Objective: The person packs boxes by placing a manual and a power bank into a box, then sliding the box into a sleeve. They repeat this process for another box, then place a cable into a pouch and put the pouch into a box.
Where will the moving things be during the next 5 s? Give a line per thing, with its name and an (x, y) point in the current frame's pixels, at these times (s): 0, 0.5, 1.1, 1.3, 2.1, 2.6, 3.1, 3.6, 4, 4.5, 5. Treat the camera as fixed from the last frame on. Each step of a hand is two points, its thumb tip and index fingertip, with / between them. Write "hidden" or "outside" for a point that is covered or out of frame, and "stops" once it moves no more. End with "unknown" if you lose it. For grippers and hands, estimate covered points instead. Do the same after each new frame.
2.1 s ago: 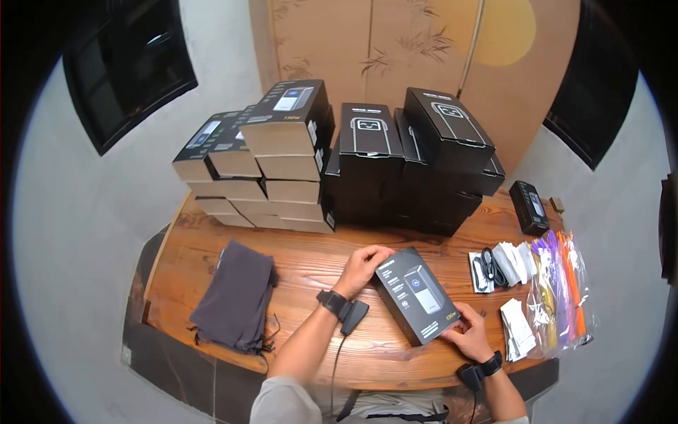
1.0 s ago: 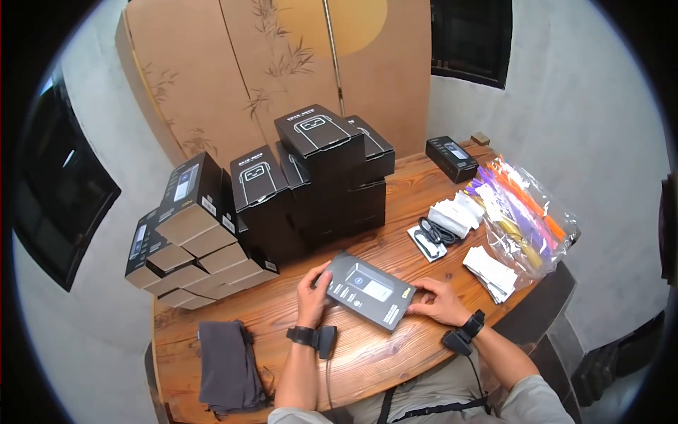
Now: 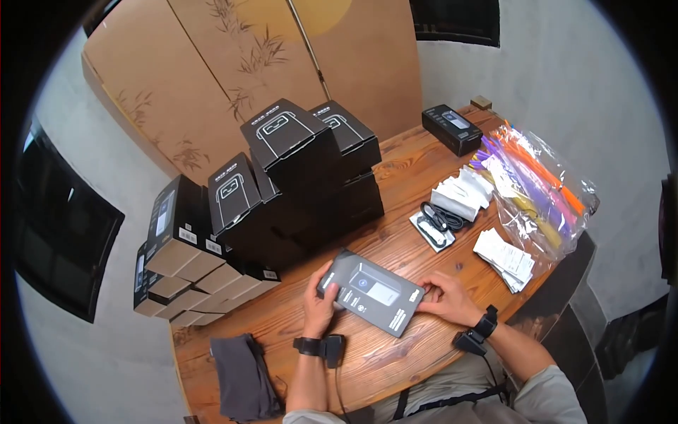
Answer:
black printed box sleeve: (372, 293) (374, 295) (374, 296) (373, 296) (373, 297) (390, 304) (378, 302) (379, 306) (373, 314) (420, 323) (458, 324)
black box with robot drawing: hidden hidden hidden hidden hidden hidden hidden hidden hidden (348, 299) (369, 303)
left hand: (337, 283)/(332, 265) (331, 280)/(332, 266) (322, 278)/(332, 268) (317, 276)/(331, 268) (317, 274)/(328, 266) (322, 277)/(332, 272) (334, 282)/(336, 265) (320, 282)/(337, 270) (306, 287)/(330, 270) (311, 290)/(326, 269) (321, 291)/(333, 273)
right hand: (418, 308)/(419, 288) (416, 309)/(421, 292) (423, 297)/(423, 293) (424, 296)/(423, 292) (430, 299)/(428, 297) (447, 305)/(449, 302) (434, 306)/(445, 304) (436, 310)/(438, 314) (430, 320)/(433, 331) (468, 320)/(470, 328) (502, 321)/(497, 320)

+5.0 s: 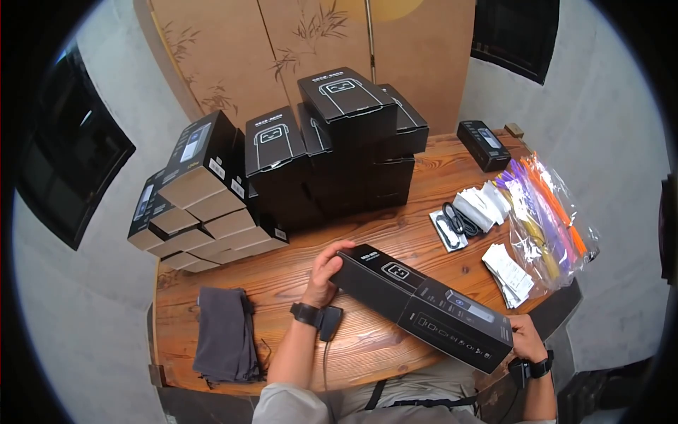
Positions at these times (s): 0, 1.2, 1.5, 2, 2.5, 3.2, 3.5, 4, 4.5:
black printed box sleeve: (457, 323) (457, 325) (461, 327) (464, 326) (455, 325) (503, 319) (489, 308) (399, 269) (379, 276)
black box with robot drawing: (382, 282) (386, 285) (387, 287) (389, 287) (384, 283) (378, 272) (388, 283) (368, 286) (392, 303)
left hand: (339, 259)/(352, 244) (359, 278)/(365, 246) (362, 284)/(366, 249) (361, 284)/(366, 250) (354, 278)/(361, 247) (344, 270)/(347, 238) (354, 275)/(357, 243) (324, 251)/(351, 242) (320, 251)/(343, 242)
right hand: (498, 328)/(493, 327) (498, 327)/(498, 331) (501, 329)/(501, 331) (511, 328)/(510, 333) (500, 328)/(498, 314) (531, 326)/(528, 330) (521, 319)/(517, 321) (450, 293)/(446, 277) (441, 300)/(432, 275)

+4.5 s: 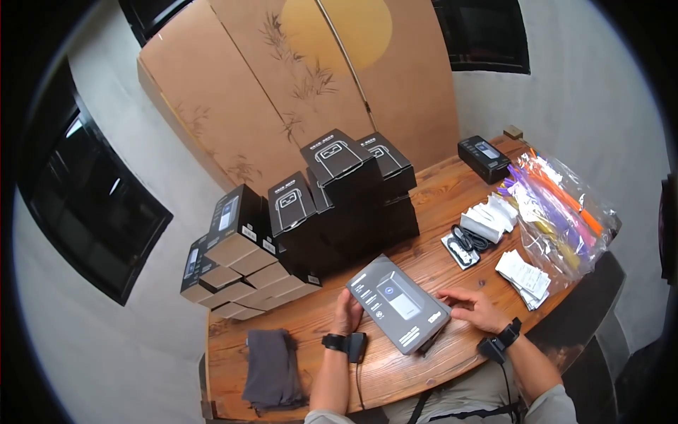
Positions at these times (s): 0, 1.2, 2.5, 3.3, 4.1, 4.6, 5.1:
black printed box sleeve: (397, 302) (312, 338) (198, 238) stops
black box with robot drawing: (408, 323) (408, 307) (408, 307) (377, 322) stops
left hand: (343, 288)/(364, 278) (289, 366)/(269, 349) (192, 281)/(177, 282) (352, 290)/(355, 285) stops
right hand: (451, 314)/(442, 293) (447, 325)/(439, 299) (446, 324)/(438, 299) (412, 326)/(398, 309) (385, 281)/(384, 258) (386, 291)/(379, 262) unknown

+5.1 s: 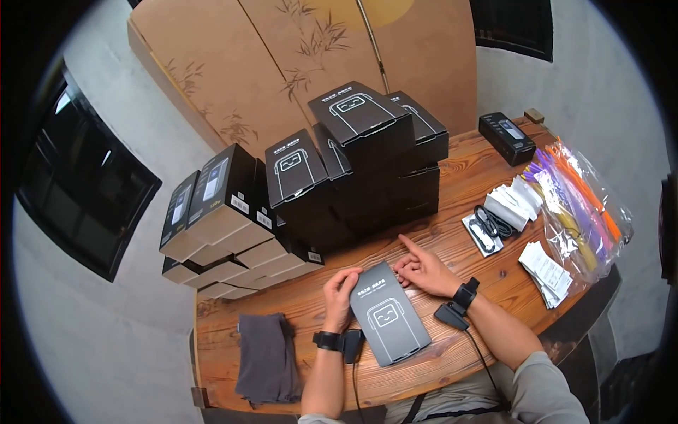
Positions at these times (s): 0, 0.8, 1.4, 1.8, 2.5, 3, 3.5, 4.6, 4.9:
black box with robot drawing: (388, 314) (388, 314) (388, 314) (388, 315) (388, 315) (389, 314) (381, 308) (393, 286) (399, 286)

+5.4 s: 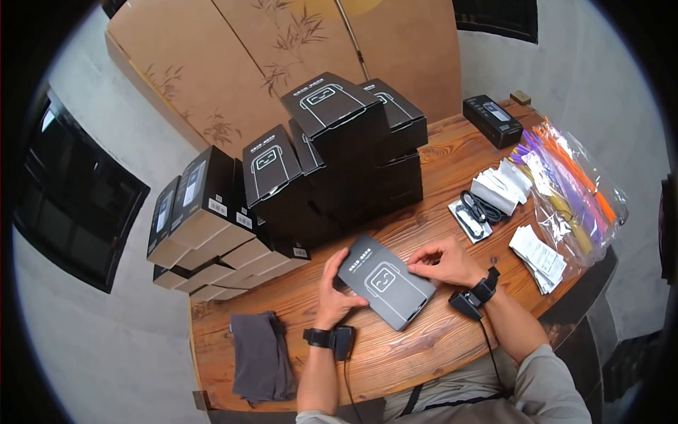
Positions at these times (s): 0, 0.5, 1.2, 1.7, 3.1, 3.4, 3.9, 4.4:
black box with robot drawing: (386, 282) (384, 285) (387, 294) (386, 294) (388, 305) stops
left hand: (374, 305)/(348, 251) (373, 309)/(348, 250) (367, 322)/(350, 254) (364, 306)/(351, 255) (345, 275)/(354, 276) (346, 275)/(354, 281) (347, 276)/(353, 275) (346, 276)/(353, 275)
right hand: (412, 269)/(410, 262) (412, 270)/(406, 267) (415, 281)/(410, 280) (412, 279)/(399, 275) outside outside (402, 335)/(402, 327) (400, 334)/(397, 319)

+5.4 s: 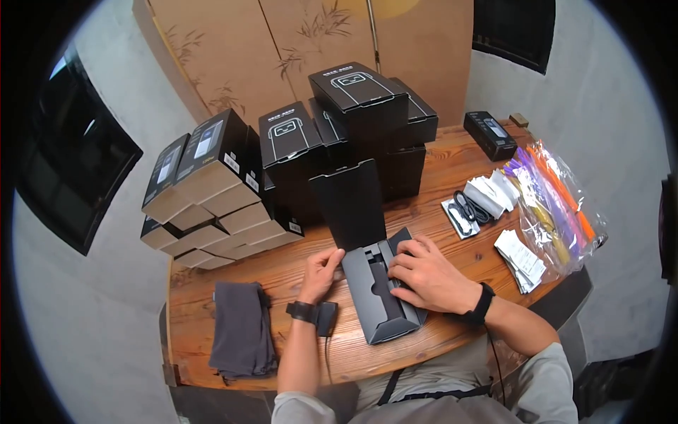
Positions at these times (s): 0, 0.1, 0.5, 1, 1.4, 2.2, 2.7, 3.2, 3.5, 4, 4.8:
folded gray fabric pouch: (386, 288) (386, 288) (381, 281) (378, 281) (460, 226) (431, 254) stops
right hand: (399, 294)/(397, 275) (391, 293)/(387, 267) (384, 299)/(379, 262) (385, 277)/(392, 267) (463, 204)/(463, 192) (425, 249)/(428, 219) stops

